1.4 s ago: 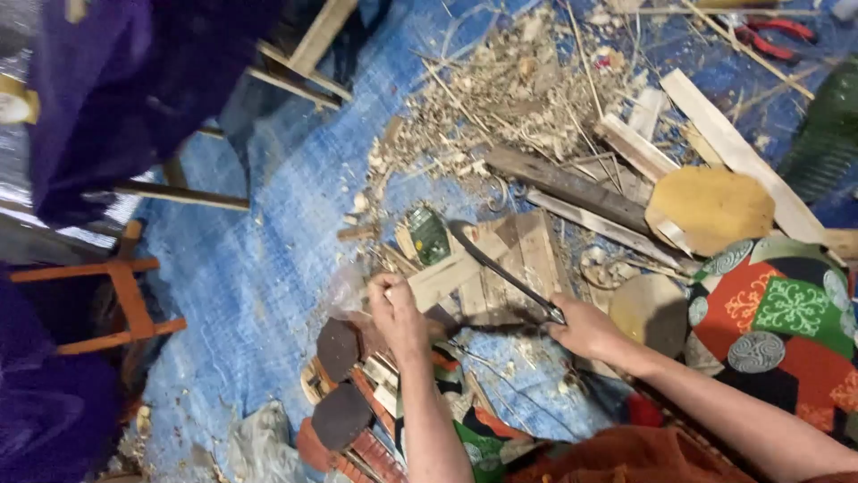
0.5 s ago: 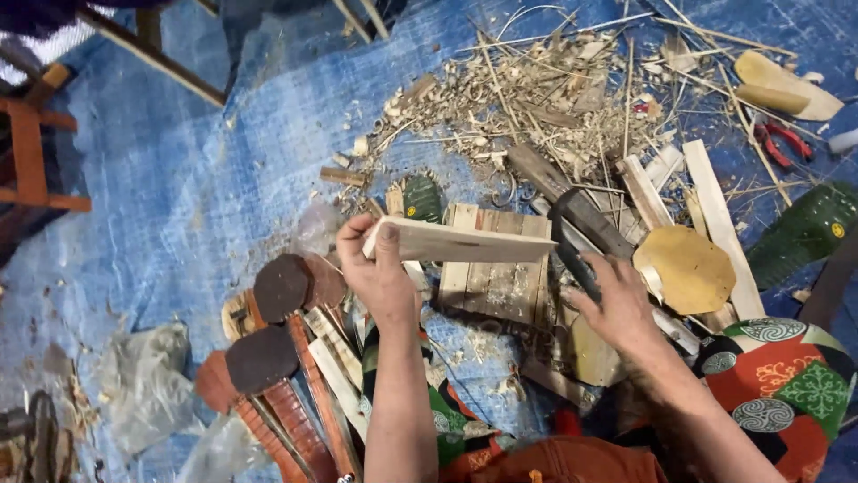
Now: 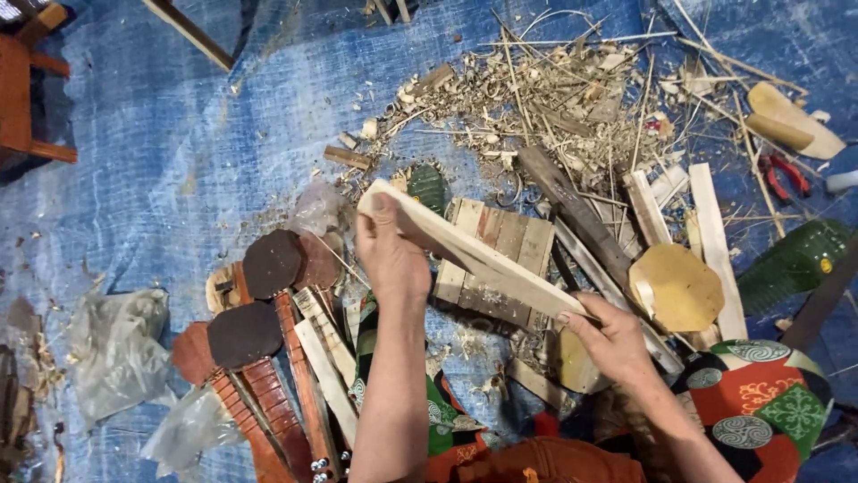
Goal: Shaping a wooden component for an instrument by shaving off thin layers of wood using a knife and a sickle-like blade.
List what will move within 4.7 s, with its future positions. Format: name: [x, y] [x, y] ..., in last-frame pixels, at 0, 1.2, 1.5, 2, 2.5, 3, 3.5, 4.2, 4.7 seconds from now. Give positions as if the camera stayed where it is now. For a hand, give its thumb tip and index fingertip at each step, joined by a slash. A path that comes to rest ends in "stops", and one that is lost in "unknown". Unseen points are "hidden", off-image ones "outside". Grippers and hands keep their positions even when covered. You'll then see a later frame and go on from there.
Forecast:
pale tapered wooden plank: [472, 255] [496, 263] [497, 261] [481, 271] [453, 226] [465, 221] [468, 226] [438, 234] [431, 234]
hooked sickle blade with wooden handle: [571, 284] [571, 284] [571, 284] [571, 284] [599, 316] [608, 297] [591, 313] [636, 300] [636, 300]
left hand: [377, 199]/[384, 194] [495, 221]/[464, 211] [478, 217]/[466, 208] [424, 196]/[454, 188] [413, 202]/[405, 180] [433, 200]/[419, 185] [413, 195]/[426, 198] [382, 208]/[411, 207] [375, 206]/[409, 206]
right hand: [561, 320]/[562, 302] [533, 352]/[528, 324] [536, 349]/[530, 332] [538, 359]/[534, 351] [590, 341]/[595, 304] [593, 334]/[594, 301] [571, 331]/[576, 318] [524, 299]/[545, 293] [531, 307]/[547, 308]

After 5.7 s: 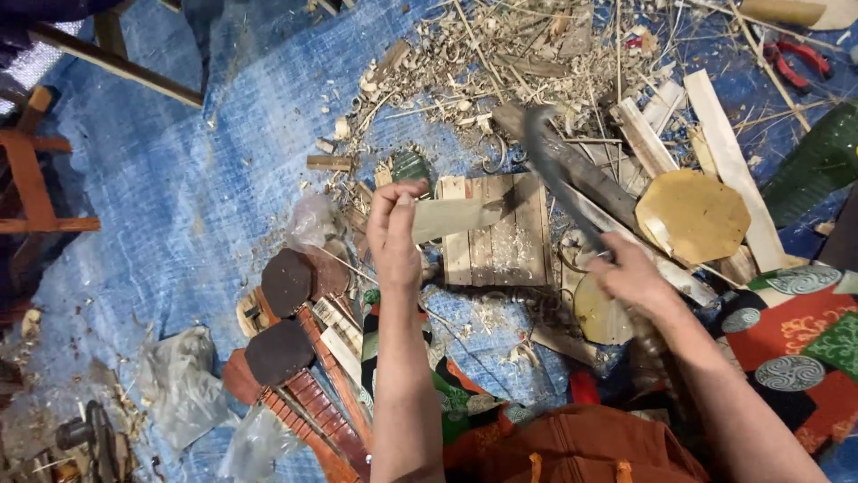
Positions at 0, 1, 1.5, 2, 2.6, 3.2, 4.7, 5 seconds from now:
pale tapered wooden plank: [445, 217] [417, 221] [452, 209] [436, 209] [424, 200] [415, 207] [451, 205] [449, 206]
hooked sickle blade with wooden handle: [599, 247] [509, 275] [529, 262] [545, 272] [511, 277] [511, 272] [523, 262] [519, 268]
left hand: [407, 195]/[417, 191] [338, 210]/[355, 230] [382, 195]/[401, 214] [367, 198]/[388, 211] [344, 185]/[374, 202] [332, 193]/[356, 211] [375, 187]/[399, 206] [373, 187]/[394, 208]
right hand: [591, 265]/[587, 250] [500, 295]/[506, 299] [519, 275]/[527, 276] [548, 295]/[558, 268] [506, 306]/[512, 296] [504, 300]/[513, 282] [518, 284]/[528, 265] [514, 290]/[524, 276]

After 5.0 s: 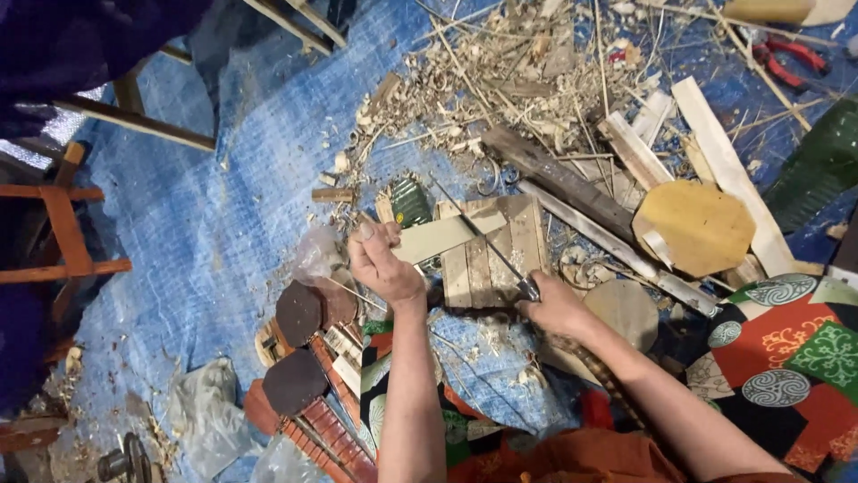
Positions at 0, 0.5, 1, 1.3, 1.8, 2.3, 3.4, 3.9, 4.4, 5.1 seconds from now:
hooked sickle blade with wooden handle: [524, 284] [527, 277] [520, 283] [524, 277] [524, 279] [535, 273] [531, 274] [542, 270] [545, 266] [523, 288]
right hand: [520, 307]/[530, 292] [523, 299]/[530, 285] [519, 309]/[525, 298] [521, 302]/[530, 280] [524, 307]/[527, 298] [535, 294]/[543, 269] [526, 303]/[533, 285] [546, 290]/[550, 269] [555, 288]/[552, 266] [527, 318]/[530, 309]

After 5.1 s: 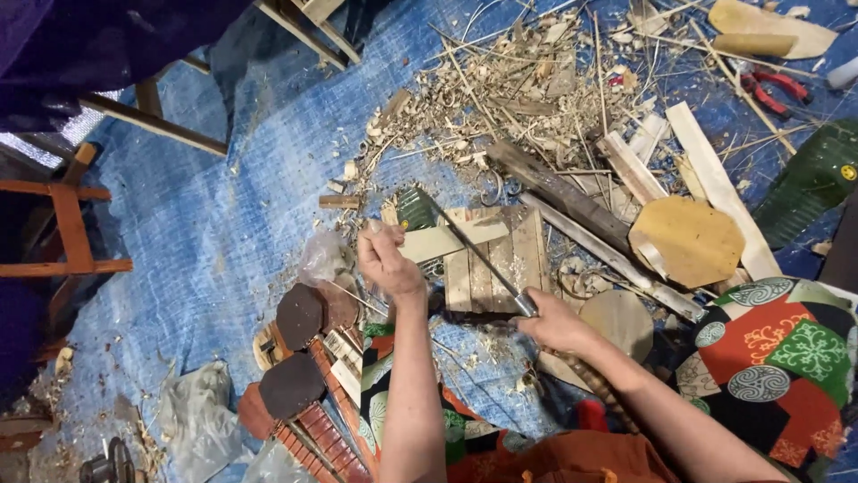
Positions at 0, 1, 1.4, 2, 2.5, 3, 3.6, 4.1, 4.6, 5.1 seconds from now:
left hand: [370, 222]/[393, 240] [378, 218]/[396, 239] [377, 220]/[398, 240] [384, 214]/[402, 237] [379, 217]/[396, 236] [387, 217]/[403, 241] [384, 219]/[401, 241] [379, 234]/[373, 233] [404, 223]/[395, 221] [402, 216]/[398, 222]

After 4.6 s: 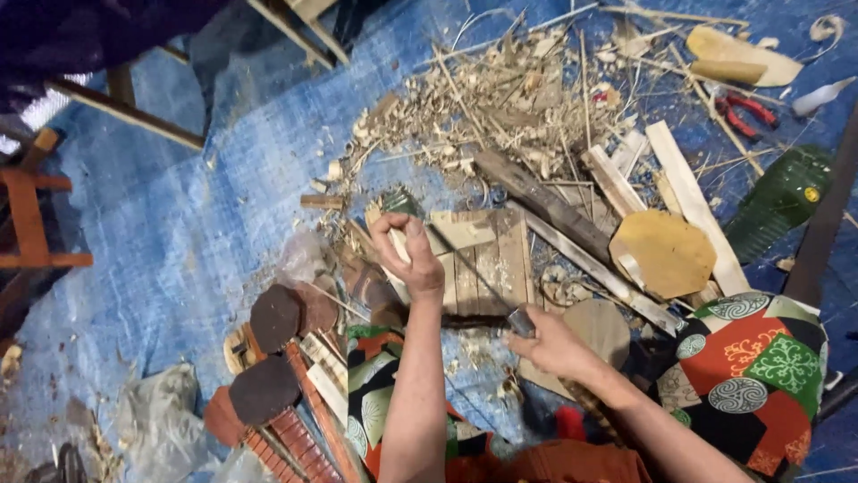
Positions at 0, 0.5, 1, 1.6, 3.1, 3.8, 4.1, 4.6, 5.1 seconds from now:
pale tapered wooden plank: [442, 237] [444, 233] [439, 236] [436, 238] [445, 236] [446, 236] [442, 240] [444, 242] [403, 254]
hooked sickle blade with wooden handle: [515, 315] [524, 299] [533, 301] [527, 300] [529, 297] [524, 299] [524, 303] [512, 298] [582, 279]
left hand: [412, 217]/[403, 216] [410, 211]/[405, 217] [410, 213]/[404, 220] [388, 219]/[397, 209] [412, 194]/[412, 213] [415, 196]/[414, 210] [413, 200]/[412, 212] [413, 201]/[412, 212] [377, 218]/[375, 230]
right hand: [507, 338]/[514, 332] [525, 333]/[524, 321] [529, 323]/[529, 315] [531, 327]/[527, 319] [526, 325]/[528, 318] [525, 337]/[527, 321] [523, 334]/[528, 318] [527, 332]/[533, 329] [614, 297]/[629, 284]

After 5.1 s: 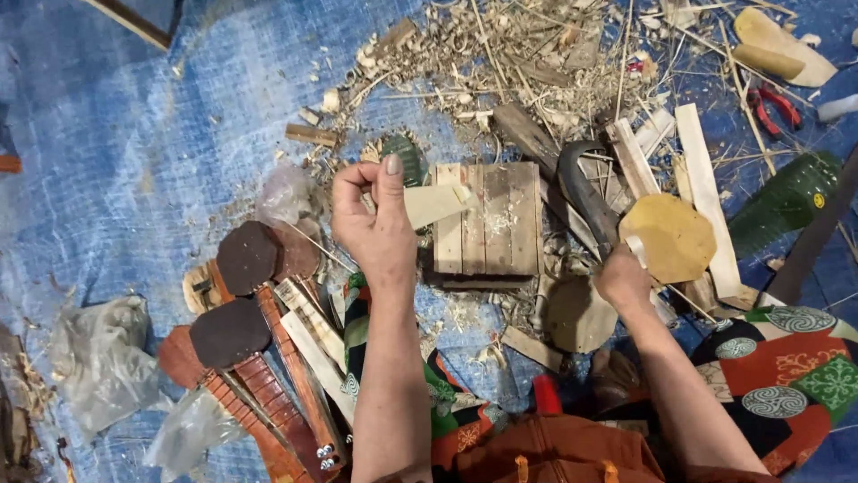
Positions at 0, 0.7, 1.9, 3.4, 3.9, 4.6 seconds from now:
pale tapered wooden plank: [421, 205] [408, 212] [431, 216] [449, 198] stops
hooked sickle blade with wooden handle: [613, 252] [529, 261] [583, 241] [563, 260] [565, 268] [568, 267]
left hand: [394, 157]/[388, 172] [396, 182]/[391, 187] [412, 163]/[408, 174] [404, 137]/[399, 156] [408, 139]/[403, 158] [406, 143]/[402, 162]
right hand: [601, 270]/[617, 258] [544, 234]/[555, 244] [585, 263]/[606, 235] [523, 301]/[530, 292] [517, 320]/[526, 309] [523, 311]/[531, 301]

